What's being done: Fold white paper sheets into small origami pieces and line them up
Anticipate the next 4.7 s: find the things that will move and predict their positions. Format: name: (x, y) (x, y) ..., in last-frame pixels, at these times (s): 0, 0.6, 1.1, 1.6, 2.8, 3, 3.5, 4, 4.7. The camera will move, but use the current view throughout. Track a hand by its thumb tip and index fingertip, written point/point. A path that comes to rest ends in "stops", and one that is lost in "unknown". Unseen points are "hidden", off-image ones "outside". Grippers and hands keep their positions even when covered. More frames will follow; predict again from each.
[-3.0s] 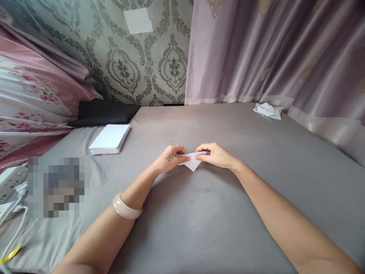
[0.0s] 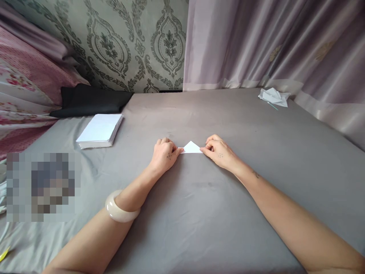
folded white origami paper: (192, 148) (192, 148) (191, 147) (190, 148) (198, 146) (200, 154) (205, 160) (202, 148) (204, 150)
left hand: (181, 149)/(177, 154) (181, 149)/(177, 152) (186, 159)/(188, 158) (181, 163)/(186, 158) (188, 147)/(189, 150) (195, 148)/(193, 155) (205, 156)/(200, 155) (201, 153)/(197, 155) (200, 154)/(198, 154)
right hand: (202, 149)/(208, 155) (203, 148)/(208, 153) (196, 159)/(189, 153) (196, 161)/(193, 151) (205, 146)/(201, 146) (209, 145)/(204, 149) (210, 148)/(207, 146) (209, 153)/(211, 153) (208, 152)/(203, 153)

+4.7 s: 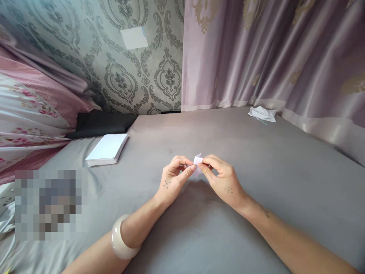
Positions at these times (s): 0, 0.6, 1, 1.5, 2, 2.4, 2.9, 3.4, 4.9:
folded white origami paper: (198, 164) (197, 171) (198, 166) (198, 167) (199, 166) (200, 168) (202, 177) (198, 170) (204, 188)
right hand: (201, 165)/(197, 166) (201, 165)/(197, 168) (205, 168)/(197, 168) (204, 167)/(199, 171) (202, 169)/(203, 156) (201, 169)/(196, 167) (202, 167)/(196, 167) (204, 168)/(197, 170) (203, 171)/(196, 177)

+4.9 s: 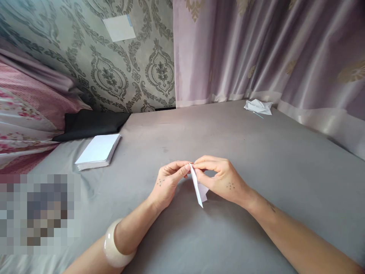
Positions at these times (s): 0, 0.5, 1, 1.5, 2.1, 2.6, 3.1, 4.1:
folded white origami paper: (199, 188) (200, 184) (194, 183) (194, 181) (193, 182) (193, 182) (195, 184) (202, 190)
left hand: (191, 167)/(193, 167) (192, 168)/(194, 168) (188, 165)/(188, 169) (190, 166)/(190, 169) (189, 165)/(190, 168) (191, 166)/(190, 167) (192, 168)/(191, 166) (189, 165)/(185, 180)
right hand: (198, 170)/(190, 177) (196, 168)/(197, 169) (195, 168)/(193, 164) (195, 166)/(197, 160) (195, 166)/(188, 166) (192, 166)/(190, 166) (194, 167)/(190, 170) (190, 171)/(198, 180)

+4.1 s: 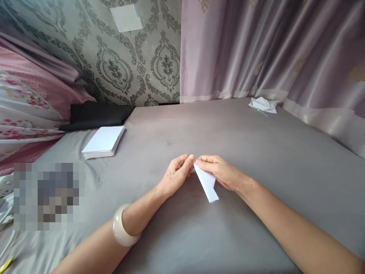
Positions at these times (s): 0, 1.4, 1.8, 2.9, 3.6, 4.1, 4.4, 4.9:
folded white origami paper: (206, 181) (195, 152) (194, 155) (198, 163) (199, 167) (199, 172) (197, 172) (195, 170)
left hand: (194, 157)/(189, 171) (189, 153)/(186, 153) (191, 155)/(189, 154) (194, 157)/(196, 156) (194, 157)/(196, 157) (191, 156)/(195, 155) (192, 156)/(194, 158) (191, 154)/(192, 160)
right hand: (194, 162)/(202, 172) (194, 162)/(192, 163) (197, 159)/(194, 158) (202, 159)/(195, 156) (201, 160)/(194, 160) (202, 162)/(193, 160) (207, 165)/(196, 168) (194, 160)/(192, 164)

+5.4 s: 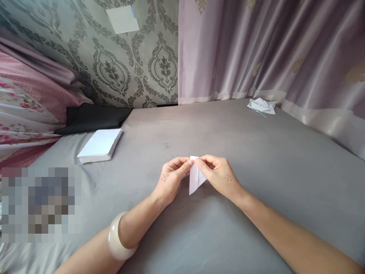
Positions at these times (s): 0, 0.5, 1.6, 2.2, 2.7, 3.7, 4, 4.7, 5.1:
folded white origami paper: (195, 176) (194, 176) (193, 177) (188, 189) (194, 178) (197, 170) (187, 166) (193, 165) (192, 169)
left hand: (193, 162)/(195, 165) (192, 161)/(194, 163) (193, 161)/(189, 164) (187, 157)/(179, 171) (197, 165)/(192, 174) (197, 167)/(198, 168) (190, 164)/(188, 167) (188, 164)/(187, 167) (185, 168)/(187, 167)
right hand: (196, 161)/(193, 167) (199, 164)/(191, 162) (193, 164)/(190, 167) (186, 171)/(189, 178) (194, 163)/(196, 169) (199, 159)/(197, 164) (192, 163)/(192, 152) (195, 162)/(191, 165) (195, 165)/(191, 164)

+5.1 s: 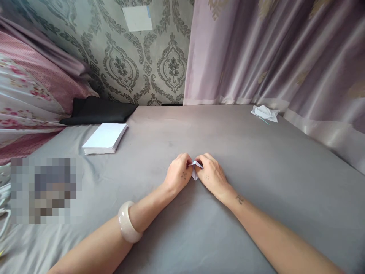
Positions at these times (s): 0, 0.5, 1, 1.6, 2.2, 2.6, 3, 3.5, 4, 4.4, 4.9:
left hand: (188, 166)/(191, 166) (188, 167)/(194, 169) (190, 169)/(192, 172) (189, 168)/(192, 170) (187, 168)/(190, 171) (187, 170)/(188, 174) (185, 172)/(189, 173) (191, 169)/(195, 170) (191, 169)/(194, 170) (190, 169)/(191, 173) (191, 171)/(197, 174)
right hand: (199, 165)/(194, 164) (206, 170)/(194, 165) (205, 170)/(198, 164) (205, 169)/(194, 163) (207, 170)/(199, 170) (209, 173)/(203, 179) (206, 174)/(194, 164) (205, 174)/(193, 164) (199, 167)/(193, 167) (203, 170)/(193, 163) (204, 169)/(193, 163)

